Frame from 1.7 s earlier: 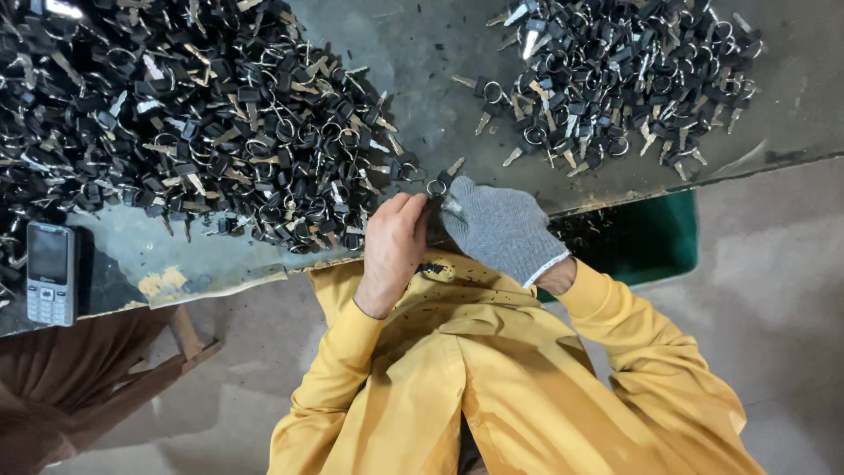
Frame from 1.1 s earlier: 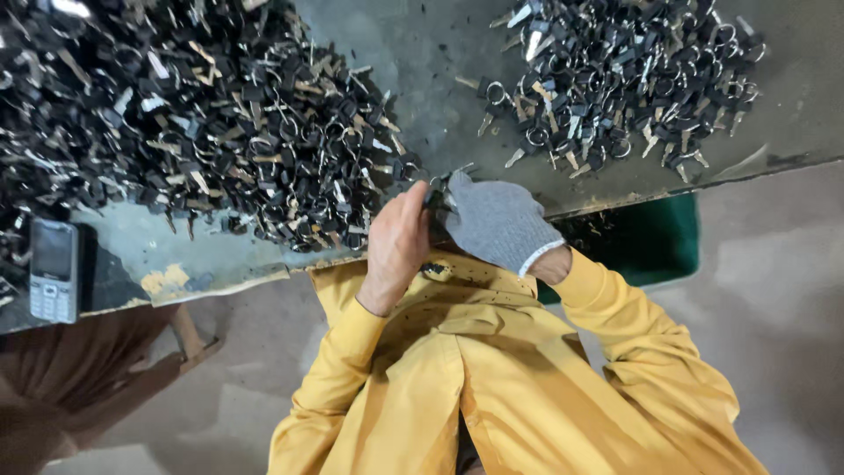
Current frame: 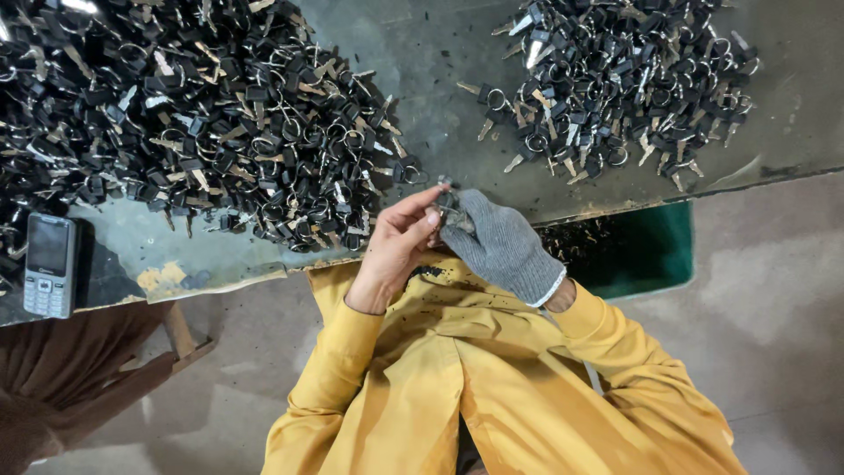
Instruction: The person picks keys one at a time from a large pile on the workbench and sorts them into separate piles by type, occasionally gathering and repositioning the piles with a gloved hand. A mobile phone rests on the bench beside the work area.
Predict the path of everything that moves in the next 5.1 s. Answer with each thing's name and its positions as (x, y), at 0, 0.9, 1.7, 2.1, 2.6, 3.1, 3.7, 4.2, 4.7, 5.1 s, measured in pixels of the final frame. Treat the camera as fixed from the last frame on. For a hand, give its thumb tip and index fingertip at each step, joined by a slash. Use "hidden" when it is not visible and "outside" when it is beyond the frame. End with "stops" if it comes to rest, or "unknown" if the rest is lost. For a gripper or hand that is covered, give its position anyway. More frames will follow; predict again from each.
small blade tool with wrapped handle: (458, 219) (456, 220) (481, 197) (464, 205) (447, 207) (452, 206) (483, 166) (460, 199) (452, 205) (459, 203)
black-headed keys on a ring: (444, 199) (442, 189) (451, 193) (447, 191) (441, 194) (441, 193) (469, 169) (486, 127) stops
black-headed keys on a ring: (407, 172) (407, 172) (407, 172) (407, 172) (407, 172) (407, 172) (407, 168) (432, 202) (442, 186) (444, 187)
left hand: (437, 218)/(443, 188) (436, 212)/(436, 185) (449, 214)/(446, 196) (437, 205)/(431, 191) (427, 217)/(433, 202) (429, 211)/(428, 199) (401, 190)/(412, 151) (444, 202)/(438, 195) (425, 210)/(423, 195) (427, 210)/(424, 197)
right hand: (444, 227)/(454, 198) (457, 227)/(470, 215) (469, 216)/(486, 197) (456, 217)/(474, 203) (449, 211)/(466, 201) (447, 210)/(461, 197) (470, 191)/(487, 167) (451, 215)/(463, 179) (443, 217)/(459, 200) (450, 215)/(465, 198)

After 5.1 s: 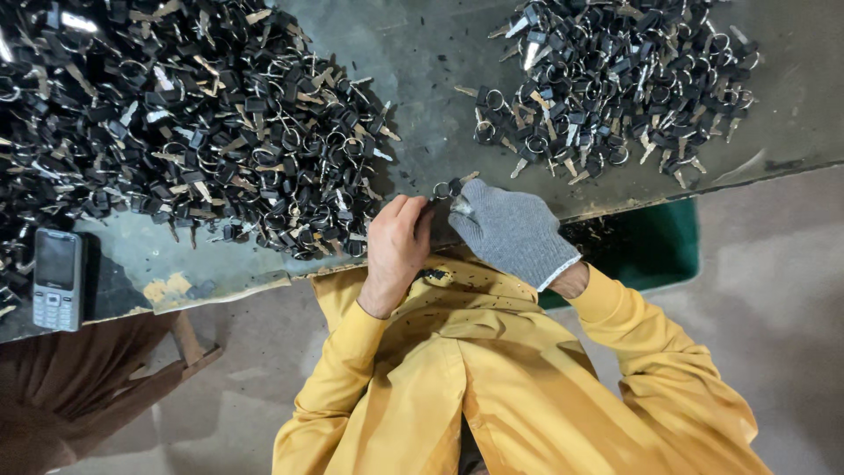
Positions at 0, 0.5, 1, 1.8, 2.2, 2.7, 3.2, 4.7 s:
black-headed keys on a ring: (444, 190) (443, 187) (445, 183) (442, 193) (443, 213) (441, 185) (439, 191) (440, 202)
left hand: (428, 214)/(425, 201) (427, 214)/(429, 203) (426, 215)/(434, 187) (438, 223)/(449, 199) (444, 217)/(441, 197) (424, 221)/(429, 203) stops
right hand: (451, 218)/(466, 201) (450, 208)/(463, 195) (446, 216)/(456, 199) (452, 216)/(469, 188) (465, 229)/(458, 192) (450, 211)/(468, 202) (454, 220)/(468, 207) (449, 214)/(470, 203)

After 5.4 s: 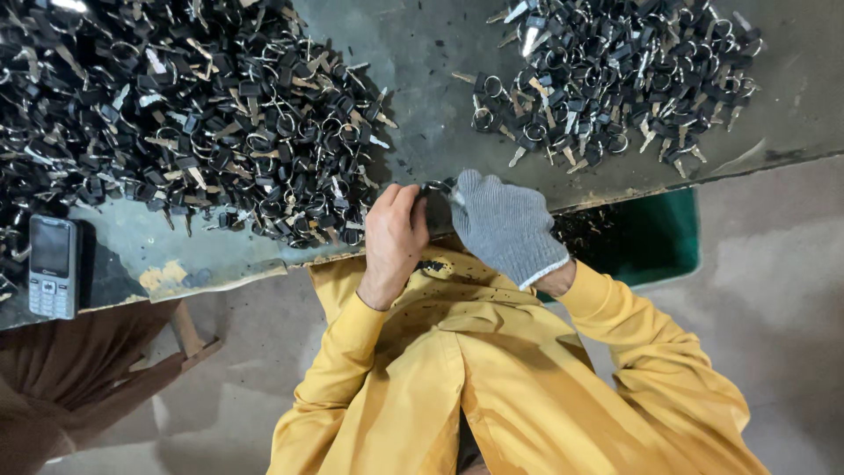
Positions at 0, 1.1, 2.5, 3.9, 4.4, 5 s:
small blade tool with wrapped handle: (456, 198) (450, 202) (539, 55) (442, 193) (447, 195) (452, 197)
black-headed keys on a ring: hidden hidden (381, 195) (432, 186) (437, 182) (441, 180)
left hand: (420, 201)/(417, 189) (425, 211)/(423, 198) (377, 204)/(379, 187) (422, 206)/(419, 194) stops
right hand: (453, 201)/(472, 194) (450, 212)/(468, 196) (519, 74)/(546, 44) (441, 202)/(458, 186) (448, 207)/(460, 191) (446, 205)/(465, 195)

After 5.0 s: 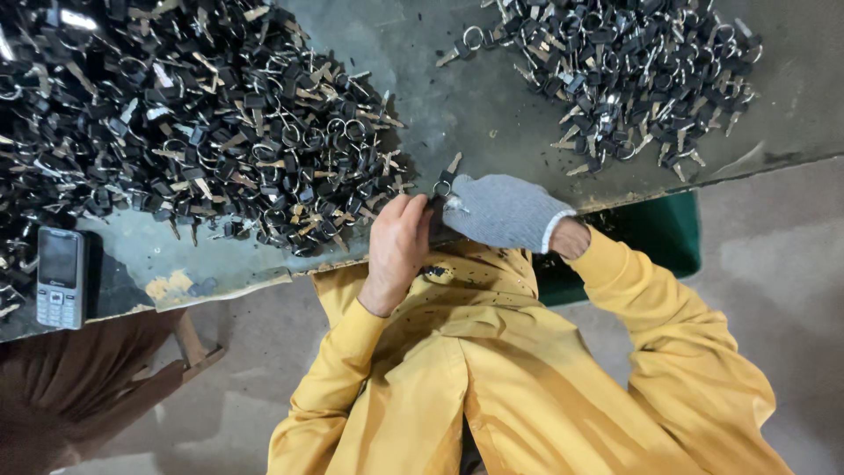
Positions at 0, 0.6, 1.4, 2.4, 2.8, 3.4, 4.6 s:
small blade tool with wrapped handle: (454, 203) (457, 218) (455, 206) (464, 207) (455, 209) (454, 209) (489, 153)
black-headed keys on a ring: (443, 186) (444, 203) (435, 192) (447, 189) (441, 193) (440, 190) hidden
left hand: (426, 213)/(426, 196) (438, 218)/(444, 188) (426, 221)/(429, 205) (448, 204)/(434, 198) (433, 220)/(433, 205) (433, 212)/(429, 201) (395, 166)/(377, 155)
right hand: (449, 211)/(467, 201) (443, 229)/(449, 199) (451, 211)/(468, 204) (457, 212)/(471, 198) (454, 214)/(464, 201) (451, 217)/(465, 203) (477, 172)/(486, 139)

